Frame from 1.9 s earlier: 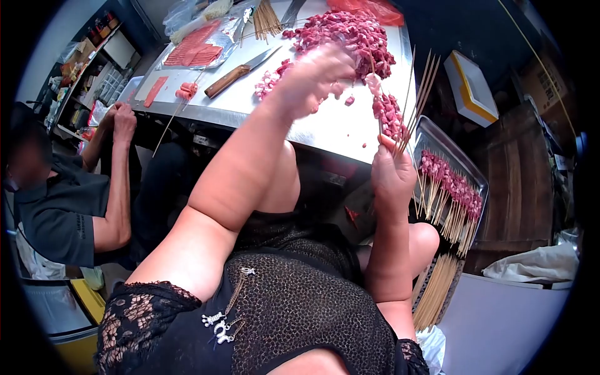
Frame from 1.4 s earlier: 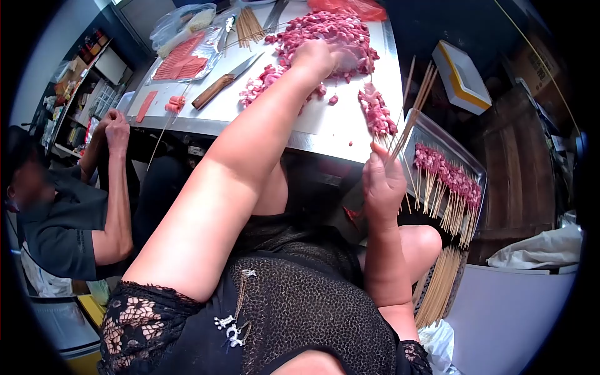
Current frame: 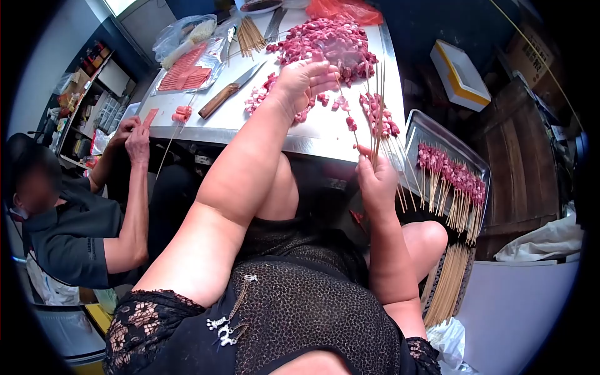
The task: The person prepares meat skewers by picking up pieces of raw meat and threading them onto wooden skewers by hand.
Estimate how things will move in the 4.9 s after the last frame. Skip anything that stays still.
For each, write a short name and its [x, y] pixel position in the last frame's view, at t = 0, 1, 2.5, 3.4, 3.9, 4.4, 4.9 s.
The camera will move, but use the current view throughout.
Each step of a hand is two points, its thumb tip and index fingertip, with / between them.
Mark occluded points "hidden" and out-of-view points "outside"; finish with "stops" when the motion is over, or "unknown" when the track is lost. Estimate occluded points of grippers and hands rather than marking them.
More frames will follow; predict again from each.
bunch of bare wooden skewers: [379, 120] [370, 117] [375, 118] [376, 119] [359, 142] [358, 107] [361, 113]
wooden skewer with meat pieces: [352, 124] [345, 120] [348, 126] [342, 121] [332, 126] [322, 112] [330, 121]
left hand: [324, 63]/[328, 65] [328, 62]/[332, 56] [319, 60]/[330, 63] [321, 66]/[336, 65] [314, 70]/[325, 68] [302, 70]/[316, 68] [294, 62]/[335, 71]
right hand: [363, 157]/[359, 148] [355, 154]/[352, 145] [360, 159]/[359, 149] [353, 153]/[347, 146] [343, 161]/[334, 152] [335, 150]/[332, 138] [337, 158]/[335, 146]

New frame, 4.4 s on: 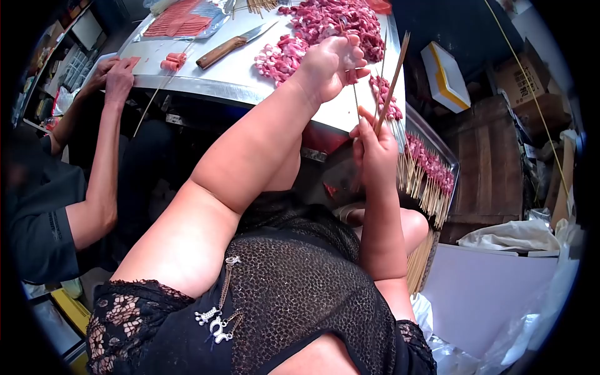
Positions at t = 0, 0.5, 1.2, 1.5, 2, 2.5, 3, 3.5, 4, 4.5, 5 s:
bunch of bare wooden skewers: [391, 89] [395, 95] [396, 113] [410, 90] [381, 67] [321, 26] [296, 19] [284, 39] [380, 76] [305, 23] [432, 55]
wooden skewer with meat pieces: [353, 84] [361, 95] [387, 107] [390, 104] hidden hidden hidden hidden hidden hidden hidden
left hand: [342, 40]/[357, 42] [341, 30]/[370, 50] [313, 23]/[306, 16] [338, 22]/[332, 14] [293, 45]/[269, 3] [305, 71]/[305, 35] [293, 57]/[296, 27] [281, 64]/[286, 35] [327, 71]/[328, 50] [297, 65]/[302, 29] [285, 25]/[282, 18]
right hand: [362, 123]/[357, 111] [364, 131]/[361, 119] [407, 144]/[405, 136] [397, 127]/[383, 123] [360, 101]/[355, 97] [302, 65]/[309, 29] [290, 50]/[287, 26] [274, 60]/[272, 34] [356, 111]/[358, 91] [294, 62]/[298, 25] [401, 77]/[386, 74]

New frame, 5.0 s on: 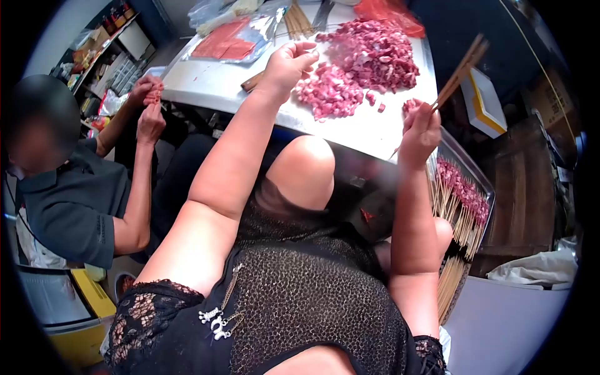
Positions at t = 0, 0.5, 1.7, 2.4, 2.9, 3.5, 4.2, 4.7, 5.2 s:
bunch of bare wooden skewers: [456, 79] [423, 107] [427, 123] [429, 129] [433, 127] [432, 129] [432, 131] [427, 126] [425, 123]
left hand: [317, 55]/[315, 48] [328, 67]/[328, 64] [377, 60]/[377, 57] [390, 66]/[391, 62] [384, 63]/[396, 76] [388, 71]/[394, 76] [382, 65]/[389, 68] [383, 69]/[394, 72] [377, 64]/[392, 67]
right hand: [427, 104]/[413, 101] [406, 150]/[389, 149] [404, 168]/[403, 159] [400, 165]/[399, 156] [403, 166]/[401, 157] [401, 166]/[399, 158] [398, 169]/[396, 161] [397, 165]/[397, 157] [396, 160]/[391, 151]

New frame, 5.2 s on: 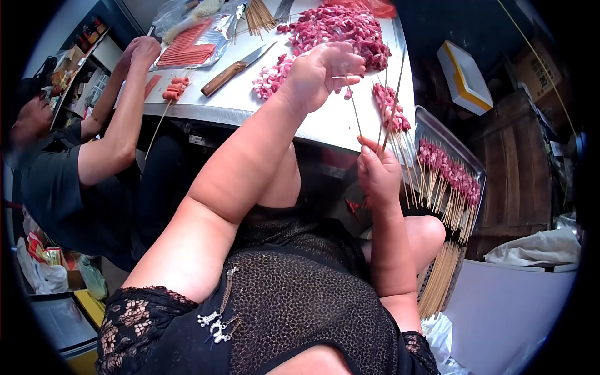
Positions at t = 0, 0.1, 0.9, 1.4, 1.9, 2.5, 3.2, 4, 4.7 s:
bunch of bare wooden skewers: [394, 105] [389, 104] [389, 100] [404, 88] [415, 82] [399, 100] [385, 106] [383, 101] [379, 103]
wooden skewer with meat pieces: [354, 105] [351, 106] [348, 100] [365, 90] [376, 82] [363, 98] [353, 104] [353, 103] [346, 102]
left hand: [332, 48]/[348, 49] [325, 44]/[343, 48] [334, 52]/[346, 56] [364, 73]/[376, 83] [352, 54]/[348, 62] [319, 42]/[320, 46] [334, 43]/[347, 51] [333, 48]/[345, 52] [334, 53]/[344, 58]
right hand: [365, 149]/[358, 139] [361, 149]/[356, 139] [357, 142]/[346, 132] [368, 124]/[359, 114] [377, 121]/[368, 111] [368, 139]/[360, 127] [365, 147]/[357, 137] [367, 144]/[361, 135] [357, 142]/[350, 133]

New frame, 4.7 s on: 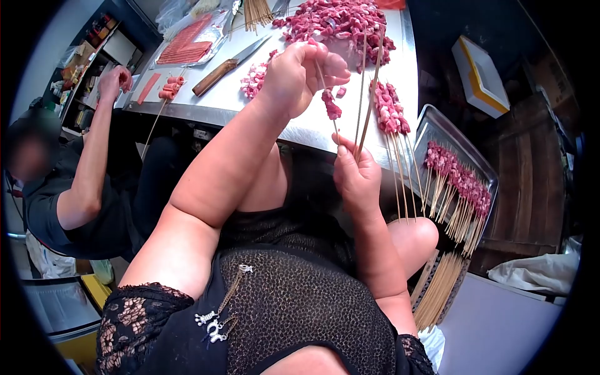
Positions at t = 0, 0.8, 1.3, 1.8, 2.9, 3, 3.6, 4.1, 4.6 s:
bunch of bare wooden skewers: [367, 105] [406, 99] [399, 102] [383, 107] [385, 104] [385, 106] [380, 106] [380, 101] [371, 111]
wooden skewer with meat pieces: [330, 103] [363, 97] [357, 99] [345, 102] [349, 109] [351, 111] [348, 113] [341, 107] [341, 108]
left hand: [312, 49]/[322, 54] [276, 60]/[271, 59] [279, 65]/[275, 63] [310, 36]/[323, 37] [318, 44]/[328, 46] [321, 46]/[332, 48] [327, 56]/[341, 61] [312, 41]/[329, 44] [318, 49]/[331, 52]
right hand: [341, 149]/[334, 138] [366, 149]/[358, 137] [362, 149]/[354, 137] [355, 153]/[348, 140] [364, 159]/[360, 148] [366, 160]/[362, 150] [364, 161]/[361, 149] [355, 157]/[348, 146] [353, 157]/[349, 146]

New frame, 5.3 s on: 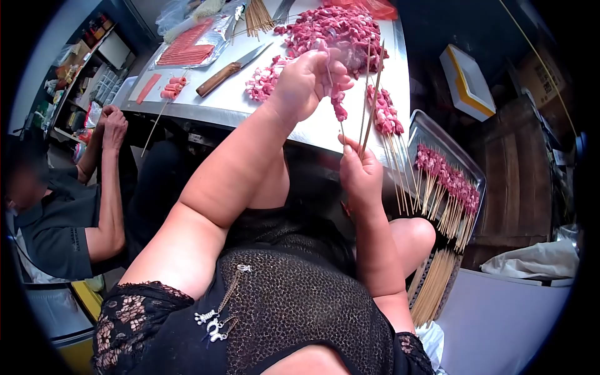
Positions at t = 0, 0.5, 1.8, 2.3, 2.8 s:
left hand: [319, 55]/[338, 57] [321, 57]/[330, 60] [306, 50]/[319, 46] [325, 56]/[342, 56] [313, 56]/[337, 65]

